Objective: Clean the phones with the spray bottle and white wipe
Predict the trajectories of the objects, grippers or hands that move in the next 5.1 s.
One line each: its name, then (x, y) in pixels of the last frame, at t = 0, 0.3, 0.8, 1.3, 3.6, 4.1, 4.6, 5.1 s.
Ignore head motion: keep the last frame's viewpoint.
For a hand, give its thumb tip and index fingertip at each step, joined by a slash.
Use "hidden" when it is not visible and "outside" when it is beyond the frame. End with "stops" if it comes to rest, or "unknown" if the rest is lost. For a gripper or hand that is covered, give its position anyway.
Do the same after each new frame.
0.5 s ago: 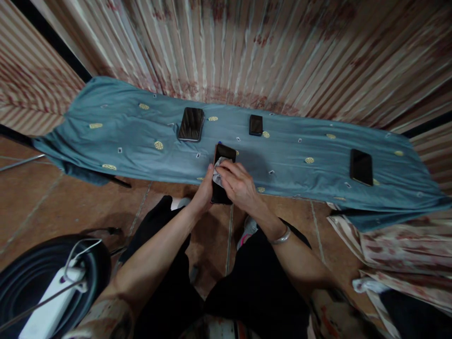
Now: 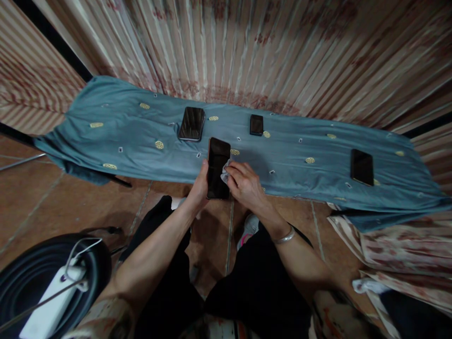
crumpled white wipe: (226, 173) (220, 172) (227, 174) (219, 171) (218, 174) stops
right hand: (229, 174)/(219, 170) (223, 176)/(212, 171) (229, 176)/(219, 171) (223, 177)/(211, 171) (220, 181)/(209, 176) stops

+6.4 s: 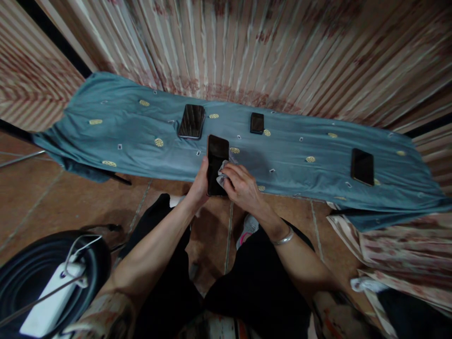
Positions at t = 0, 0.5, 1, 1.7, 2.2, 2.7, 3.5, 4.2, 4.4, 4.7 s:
black smartphone with copper-colored edge: (218, 165) (217, 164) (219, 167) (220, 167) (211, 162) (217, 158) (209, 155) stops
left hand: (206, 154)/(225, 159) (203, 155)/(223, 153) (207, 158)/(226, 160) (206, 158)/(228, 157) (197, 154)/(218, 155) (201, 148)/(224, 149) (194, 146)/(217, 145) (195, 151)/(217, 149) stops

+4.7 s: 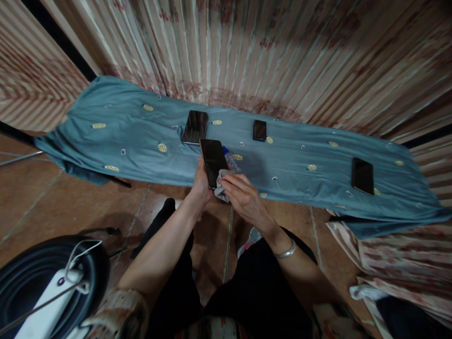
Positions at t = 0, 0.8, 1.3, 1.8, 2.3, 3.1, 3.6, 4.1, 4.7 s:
black smartphone with copper-colored edge: (215, 164) (219, 160) (224, 168) (225, 168) (227, 169) (224, 168) (216, 162) (220, 163) (227, 167)
crumpled white wipe: (221, 185) (217, 182) (219, 175) (218, 180) (223, 177) (222, 181) (217, 186) (218, 182) (227, 174)
left hand: (199, 157)/(224, 157) (207, 156)/(224, 163) (212, 162)/(225, 168) unknown
right hand: (225, 189)/(214, 182) (220, 189)/(209, 179) (222, 182)/(210, 171) (222, 185)/(209, 177) (227, 182)/(214, 171) (227, 184)/(214, 176) (222, 189)/(210, 183) (222, 188)/(210, 179) (232, 179)/(220, 168)

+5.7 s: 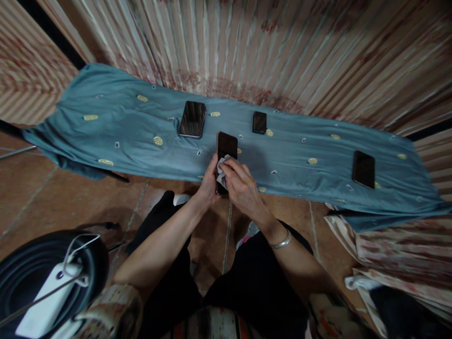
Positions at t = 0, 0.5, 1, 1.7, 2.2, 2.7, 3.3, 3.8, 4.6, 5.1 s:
black smartphone with copper-colored edge: (226, 163) (221, 159) (216, 156) (227, 164) (226, 164) (222, 160) (229, 166) (220, 158) (226, 160) (233, 163)
crumpled white wipe: (222, 169) (217, 176) (214, 182) (222, 172) (221, 172) (217, 179) (224, 172) (217, 181) (224, 175) (231, 169)
left hand: (218, 151)/(228, 161) (210, 150)/(224, 156) (203, 148)/(225, 143) (217, 155)/(227, 164) (218, 151)/(227, 163) (212, 149)/(227, 156) (218, 157)/(229, 165) (207, 149)/(225, 150) (214, 150)/(229, 157) (223, 150)/(236, 159)
right hand: (227, 176)/(215, 165) (221, 182)/(207, 174) (218, 189)/(204, 181) (226, 179)/(214, 168) (226, 179)/(213, 169) (221, 186)/(208, 177) (229, 178)/(216, 168) (221, 190)/(208, 181) (228, 181)/(217, 172) (236, 175)/(223, 165)

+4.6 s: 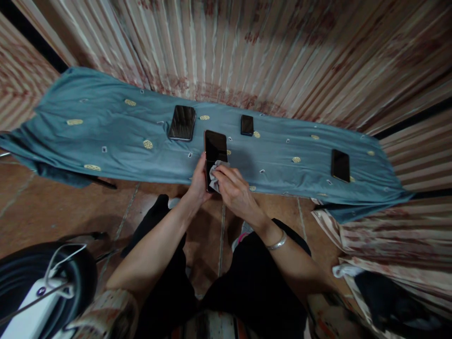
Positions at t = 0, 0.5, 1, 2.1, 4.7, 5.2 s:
black smartphone with copper-colored edge: (216, 161) (223, 164) (222, 161) (218, 158) (226, 162) (226, 162)
crumpled white wipe: (215, 175) (222, 170) (228, 168) (226, 177) (232, 176) (231, 175)
left hand: (205, 152)/(219, 158) (213, 152)/(226, 160) (212, 148)/(228, 154) (206, 147)/(223, 154) (213, 152)/(233, 153) (214, 153)/(233, 154)
right hand: (220, 181)/(208, 173) (226, 175)/(214, 166) (233, 172)/(222, 162) (230, 182)/(219, 171) unknown

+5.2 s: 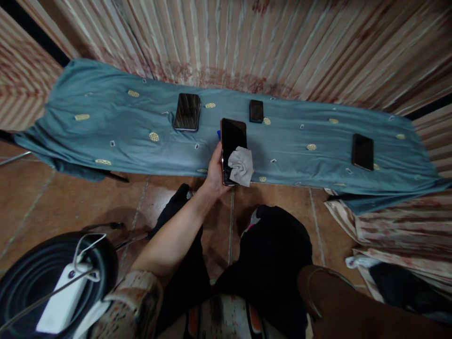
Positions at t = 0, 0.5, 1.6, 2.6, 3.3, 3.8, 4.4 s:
black smartphone with copper-colored edge: (234, 152) (233, 151) (234, 153) (243, 159) stops
left hand: (221, 142)/(242, 143) (221, 141)/(239, 144) (221, 144)/(239, 148) (236, 147)/(242, 156) (235, 147)/(244, 153) (234, 145)/(243, 156) (232, 149)/(243, 156)

